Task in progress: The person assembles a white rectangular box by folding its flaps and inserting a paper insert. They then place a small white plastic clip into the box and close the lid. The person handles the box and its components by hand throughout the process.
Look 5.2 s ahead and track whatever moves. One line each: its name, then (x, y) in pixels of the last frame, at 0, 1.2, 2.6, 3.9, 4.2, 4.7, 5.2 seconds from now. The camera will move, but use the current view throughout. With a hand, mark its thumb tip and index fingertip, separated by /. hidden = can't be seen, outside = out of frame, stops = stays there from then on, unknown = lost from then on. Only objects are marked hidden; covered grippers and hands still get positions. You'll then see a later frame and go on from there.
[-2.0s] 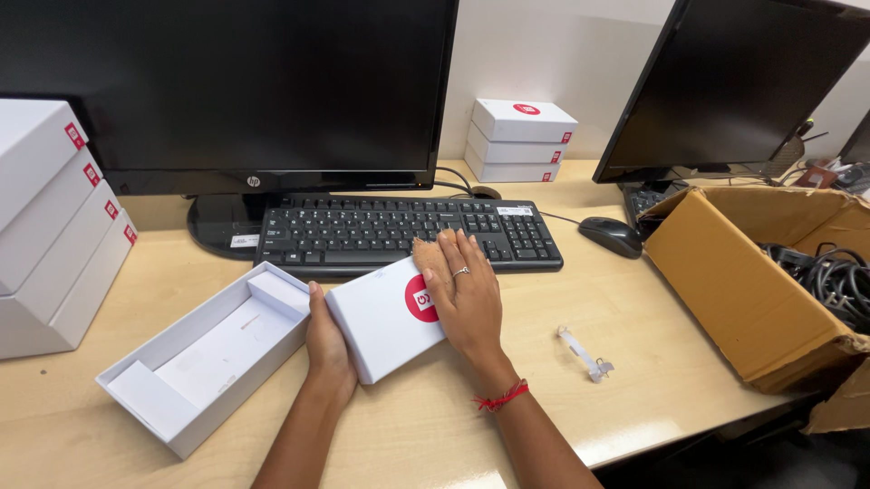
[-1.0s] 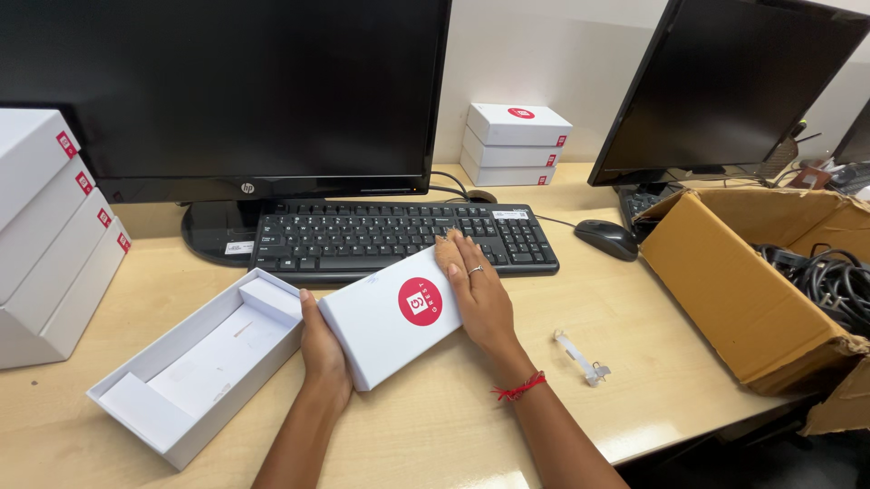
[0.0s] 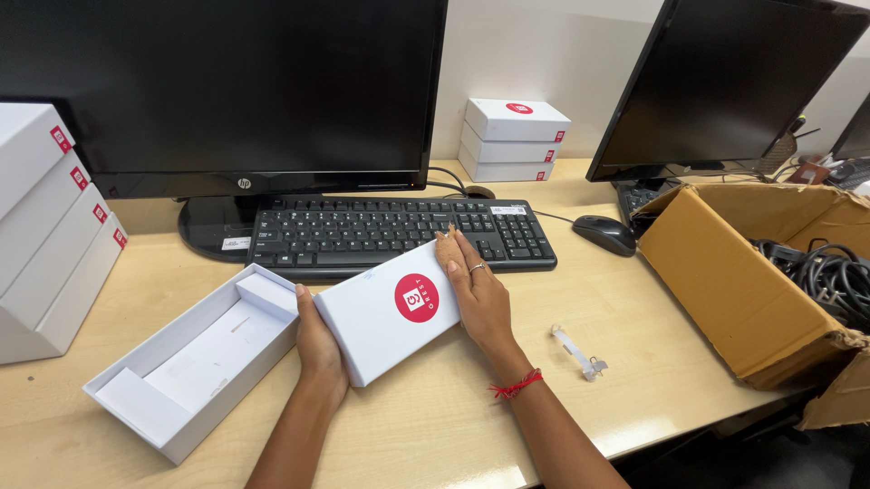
white box lid with red round logo: (390, 308) (388, 310) (388, 309) (388, 309) (388, 309) (415, 303) (409, 304)
brown wiping cloth: (444, 250) (445, 250) (446, 253) (445, 252) (446, 250) (470, 242) (468, 242)
left hand: (299, 290)/(346, 290) (297, 292)/(345, 291) (296, 293)/(343, 289) (296, 293)/(345, 288) (297, 295)/(343, 292) (362, 312)/(346, 269) (417, 391)/(359, 276)
right hand: (453, 261)/(459, 233) (453, 263)/(459, 236) (452, 264)/(458, 241) (453, 265)/(459, 239) (454, 261)/(460, 235) (479, 252)/(479, 243) (477, 252)/(474, 246)

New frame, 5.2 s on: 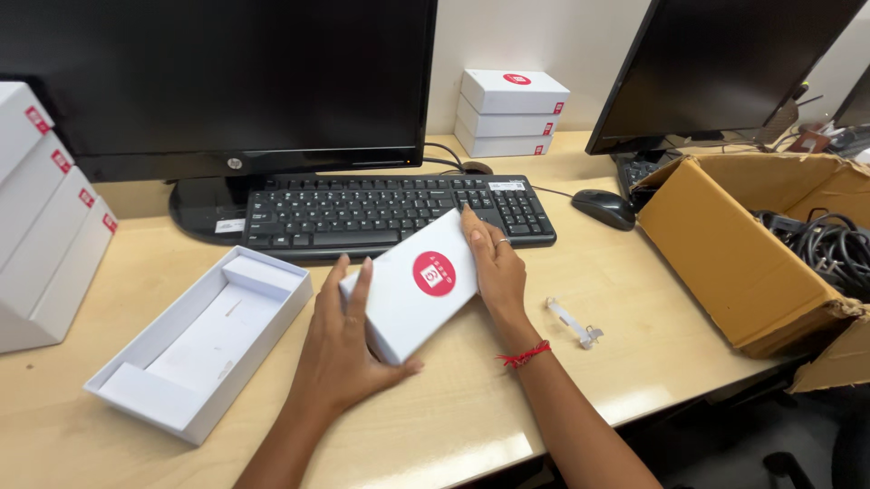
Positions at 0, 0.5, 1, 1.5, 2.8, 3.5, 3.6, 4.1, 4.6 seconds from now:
white box lid with red round logo: (412, 287) (423, 298) (404, 303) (406, 306) (436, 311) (420, 318) (419, 317) (421, 319) (418, 309)
brown wiping cloth: (469, 223) (376, 275) (396, 270) (422, 268) hidden (419, 269) (420, 268) (410, 277) (432, 258)
left hand: (423, 372)/(362, 260) (372, 326)/(347, 287) (358, 322)/(335, 288) (360, 335)/(336, 286) (405, 380)/(326, 261) (404, 385)/(337, 262) (404, 386)/(337, 263) (401, 386)/(329, 261) (403, 379)/(325, 256)
right hand: (478, 233)/(475, 227) (385, 282)/(378, 280) (411, 262)/(412, 269) (447, 258)/(448, 262) (353, 306)/(352, 277) (429, 268)/(429, 243) (429, 269)/(429, 244) (416, 280)/(418, 250) (433, 260)/(437, 235)

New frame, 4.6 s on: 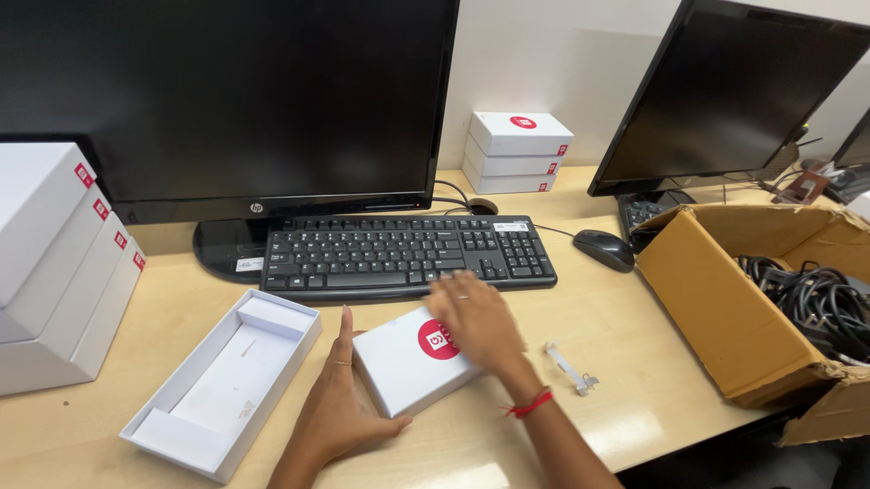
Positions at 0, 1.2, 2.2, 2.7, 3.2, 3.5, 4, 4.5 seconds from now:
white box lid with red round logo: (421, 353) (416, 354) (414, 350) (416, 349) (417, 346) (419, 344) (413, 343) (321, 320)
brown wiping cloth: (436, 302) (487, 276) (427, 292) (433, 288) (449, 274) (461, 270) (476, 277) (483, 297)
left hand: (405, 422)/(338, 302) (377, 374)/(342, 303) (394, 385)/(346, 303) (395, 387)/(350, 305) (395, 387)/(350, 306) (394, 389)/(352, 307) (367, 349)/(348, 318) (223, 355)/(249, 328)
right hand: (437, 305)/(441, 279) (502, 287)/(489, 282) (440, 286)/(429, 278) (448, 282)/(437, 276) (472, 270)/(454, 266) (496, 270)/(467, 270) (489, 289)/(461, 288) (498, 292)/(493, 299)

